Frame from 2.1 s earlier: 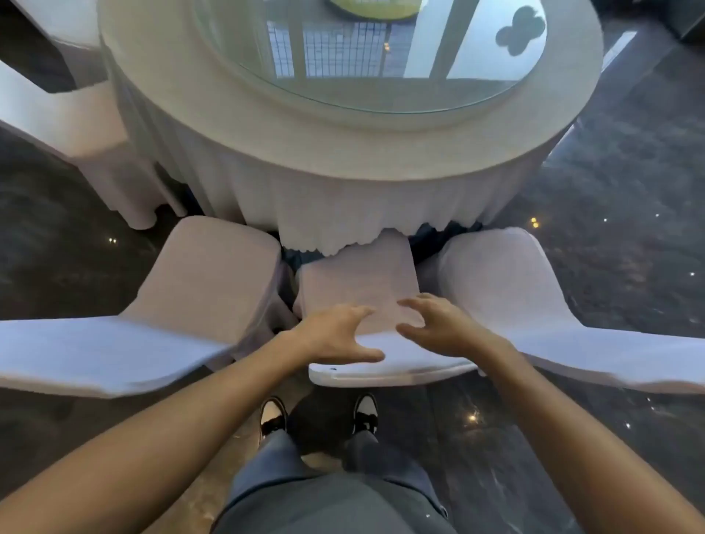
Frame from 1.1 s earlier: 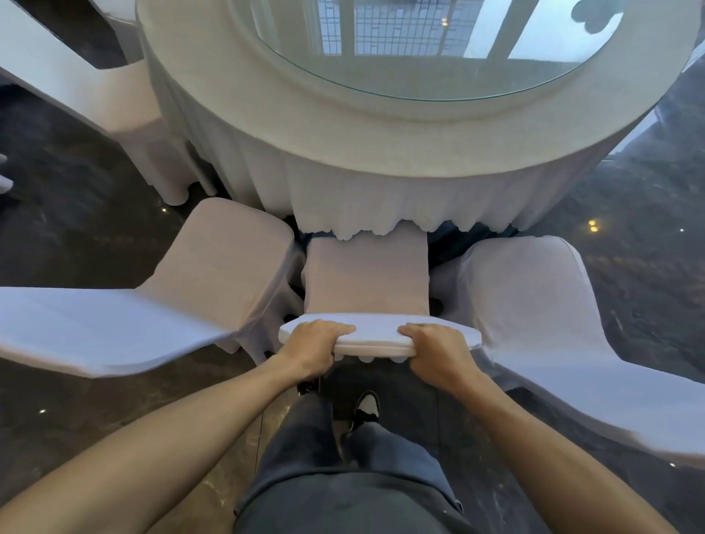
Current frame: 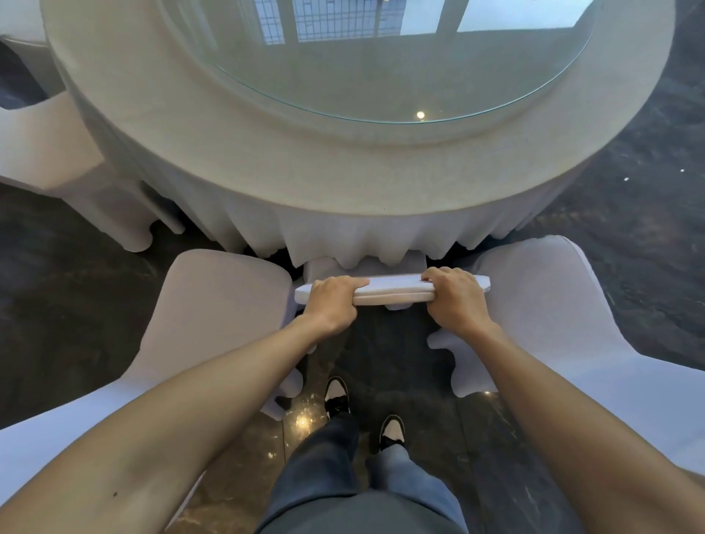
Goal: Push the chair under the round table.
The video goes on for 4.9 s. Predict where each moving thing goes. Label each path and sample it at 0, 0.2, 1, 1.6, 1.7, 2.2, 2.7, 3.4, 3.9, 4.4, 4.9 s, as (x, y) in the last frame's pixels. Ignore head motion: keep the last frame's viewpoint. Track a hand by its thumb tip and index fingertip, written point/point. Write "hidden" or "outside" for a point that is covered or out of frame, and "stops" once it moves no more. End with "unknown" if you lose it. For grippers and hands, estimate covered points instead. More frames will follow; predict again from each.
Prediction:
white covered banquet chair: (193, 341) (193, 341) (193, 341) (196, 369) (195, 369) (218, 316) (229, 272) (228, 267) (215, 258) (224, 251) (224, 251)
left hand: (353, 304)/(369, 279) (348, 317)/(355, 281) (108, 483)/(109, 422) outside/(1, 508) outside/(7, 498) (14, 422)/(49, 406) (85, 318)/(118, 299) (101, 299)/(128, 278) (201, 313)/(217, 288) (480, 399)/(487, 333) outside
right hand: (429, 299)/(425, 285) (424, 307)/(428, 290) (161, 512)/(170, 433) outside/(88, 532) outside (172, 414)/(171, 401) (215, 313)/(212, 305) (197, 300)/(194, 290) (280, 327)/(295, 301) (531, 419)/(558, 375) outside

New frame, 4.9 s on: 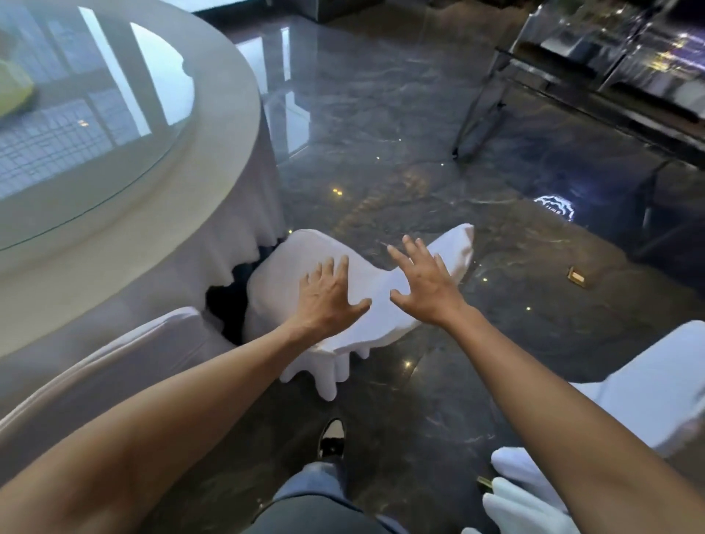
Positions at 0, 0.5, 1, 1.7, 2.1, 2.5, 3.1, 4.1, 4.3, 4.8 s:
white covered banquet chair: (352, 297) (357, 293) (343, 305) (297, 284) (276, 273) (278, 273) (277, 279) (269, 280) (276, 304) (276, 304)
left hand: (371, 297)/(345, 256) (458, 296)/(433, 279) (432, 306)/(434, 283) (321, 261)/(329, 249) (273, 247)/(283, 232) (263, 246)/(273, 234) (260, 247)/(269, 244) (313, 224)/(300, 222) (323, 183)/(306, 190) (321, 105)/(305, 110)
right hand: (392, 291)/(394, 246) (479, 268)/(455, 247) (463, 259)/(442, 254) (380, 221)/(373, 229) (334, 209)/(326, 217) (325, 210)/(314, 216) (326, 213)/(312, 220) (333, 204)/(316, 209) (350, 178)/(339, 187) (352, 100)/(343, 105)

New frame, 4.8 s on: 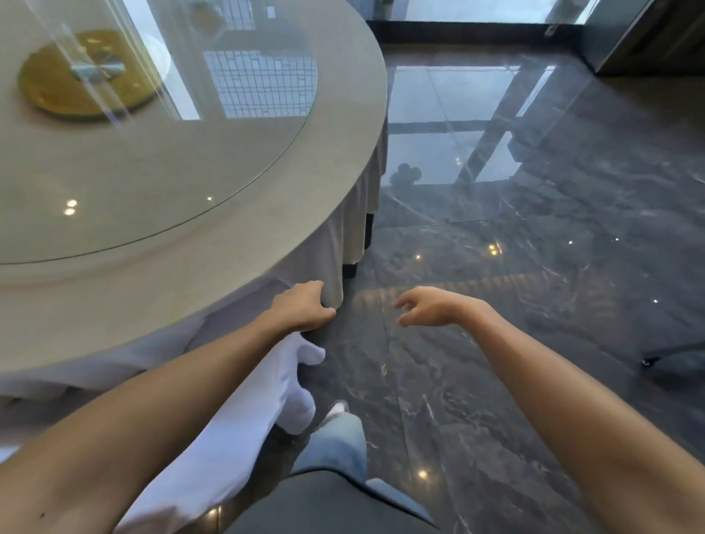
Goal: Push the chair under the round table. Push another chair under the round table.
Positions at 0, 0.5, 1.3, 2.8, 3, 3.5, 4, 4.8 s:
white covered banquet chair: hidden hidden outside outside outside outside (295, 9) (285, 17)
left hand: (334, 308)/(321, 290) (401, 148)/(385, 133) (416, 16)/(395, 10) outside outside outside outside outside
right hand: (399, 322)/(396, 306) (437, 155)/(437, 135) (433, 13)/(429, 3) outside outside outside outside outside

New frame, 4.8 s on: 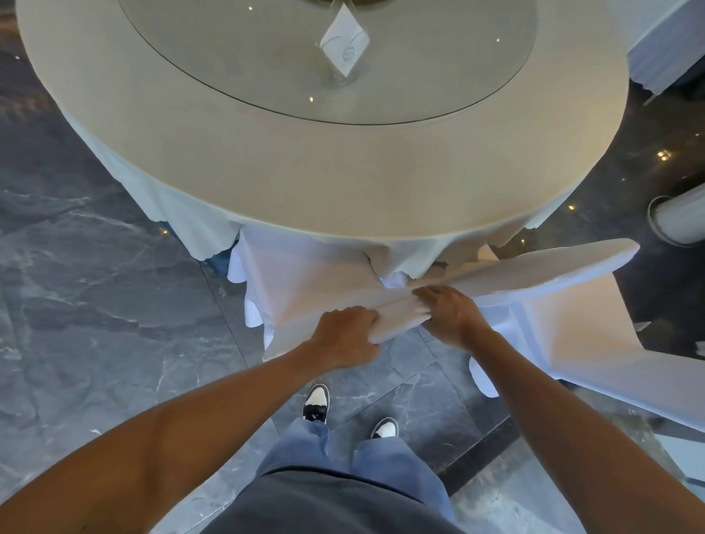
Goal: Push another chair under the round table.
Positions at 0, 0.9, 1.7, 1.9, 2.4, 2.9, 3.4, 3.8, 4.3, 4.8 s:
white covered banquet chair: (512, 275) (498, 278) (491, 262) (467, 273) (467, 273) (467, 273) (467, 273) (467, 273) (467, 273) (482, 272)
white covered banquet chair: (584, 341) (584, 341) (584, 341) (584, 341) (616, 350) (615, 335) (605, 256) (606, 218) (604, 204) (607, 203)
left hand: (373, 344)/(369, 332) (420, 311)/(422, 303) (557, 270)/(546, 258) (639, 284)/(620, 249) outside outside outside outside (693, 193)/(689, 177) (605, 248)/(591, 240)
right hand: (429, 322)/(420, 301) (569, 303)/(564, 297) (594, 289)/(570, 262) (663, 320)/(654, 287) outside outside outside outside outside (689, 198)/(670, 189)

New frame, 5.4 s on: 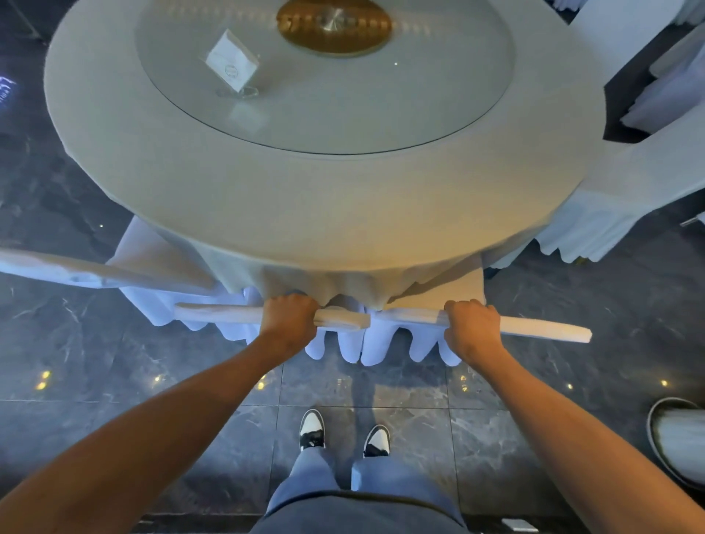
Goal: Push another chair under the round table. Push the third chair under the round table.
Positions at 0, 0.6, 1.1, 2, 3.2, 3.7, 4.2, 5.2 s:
white covered banquet chair: (127, 273) (127, 273) (127, 273) (111, 263) (66, 288) (116, 274) hidden hidden
white covered banquet chair: (286, 317) (293, 311) (296, 312) (314, 317) (317, 315) (304, 327) (304, 327) hidden
left hand: (300, 318)/(304, 318) (307, 314)/(313, 316) (302, 317)/(296, 311) (71, 275)/(88, 267) (99, 309)/(113, 304) (341, 294)/(345, 277) (617, 304)/(593, 279) outside
right hand: (456, 324)/(451, 318) (464, 330)/(463, 329) (439, 332)/(440, 320) (227, 308)/(236, 305) (227, 316)/(239, 298) (437, 347)/(453, 326) (649, 349)/(657, 326) outside

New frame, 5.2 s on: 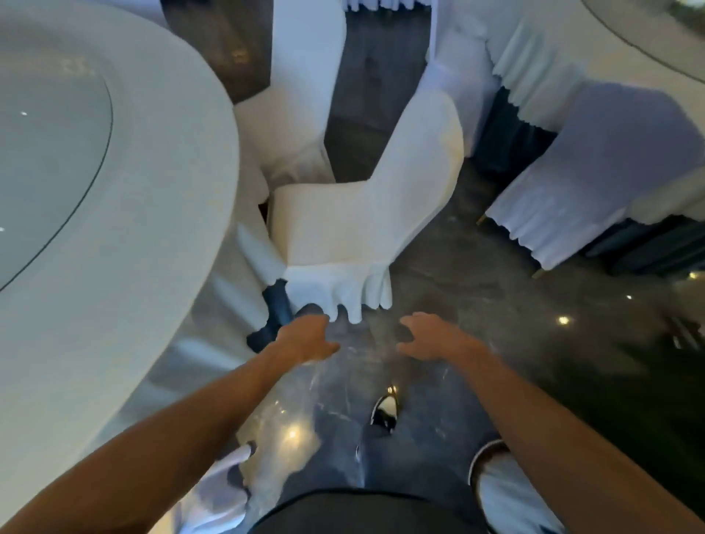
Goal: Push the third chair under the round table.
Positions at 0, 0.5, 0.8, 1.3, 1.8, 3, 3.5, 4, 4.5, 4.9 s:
white covered banquet chair: (358, 220) (358, 220) (367, 218) (362, 221) (329, 223) (295, 259) stops
white covered banquet chair: (292, 110) (292, 110) (292, 110) (292, 110) (292, 110) (292, 110) (291, 106) (288, 112) (270, 130) (270, 142)
left hand: (341, 344)/(329, 328) (445, 180)/(415, 168) (466, 159)/(433, 145) (466, 132)/(427, 140) (407, 121)/(393, 113) (334, 32)/(317, 45) outside (331, 3)/(320, 3) (309, 32)/(299, 30) (300, 52)/(292, 53)
right hand: (398, 348)/(404, 327) (471, 156)/(467, 147) (471, 116)/(452, 88) (438, 98)/(422, 102) (383, 87)/(375, 87) (310, 26)/(296, 33) outside outside (290, 6)/(287, 16) (291, 24)/(287, 36)

